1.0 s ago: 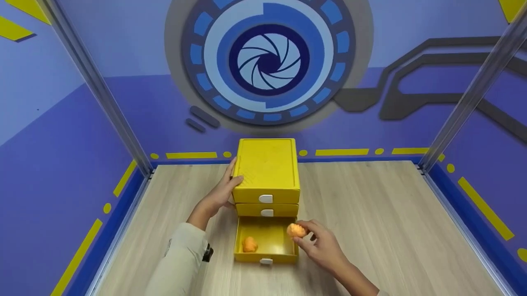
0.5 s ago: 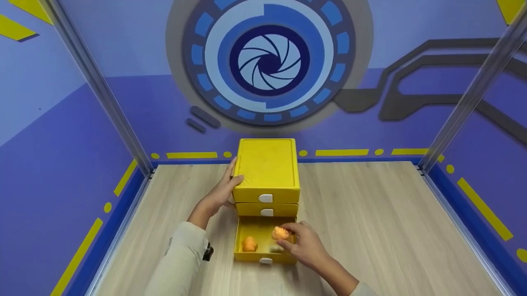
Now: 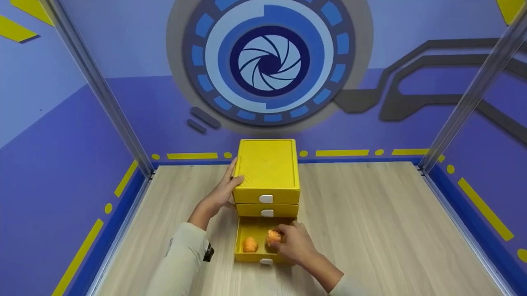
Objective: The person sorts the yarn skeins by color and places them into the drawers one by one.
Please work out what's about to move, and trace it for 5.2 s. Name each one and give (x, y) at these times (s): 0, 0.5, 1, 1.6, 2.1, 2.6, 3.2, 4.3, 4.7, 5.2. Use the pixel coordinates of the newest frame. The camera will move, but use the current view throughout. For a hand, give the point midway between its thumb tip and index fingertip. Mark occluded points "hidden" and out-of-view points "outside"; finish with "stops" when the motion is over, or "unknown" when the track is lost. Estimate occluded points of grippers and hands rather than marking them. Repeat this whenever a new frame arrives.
yellow plastic drawer with white handle: (266, 245) (266, 245) (266, 245) (266, 245) (266, 245) (266, 245) (266, 245) (266, 244) (269, 239) (268, 233)
right hand: (275, 240) (276, 243) (277, 245) (278, 236) (279, 245) (275, 263) (273, 270) (270, 268) (272, 262) (273, 253)

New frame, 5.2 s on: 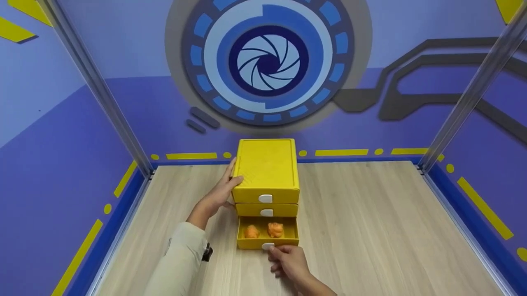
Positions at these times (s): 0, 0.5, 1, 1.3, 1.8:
yellow plastic drawer with white handle: (268, 233) (268, 227) (268, 223) stops
right hand: (273, 253) (273, 243) (273, 233) (273, 230) unknown

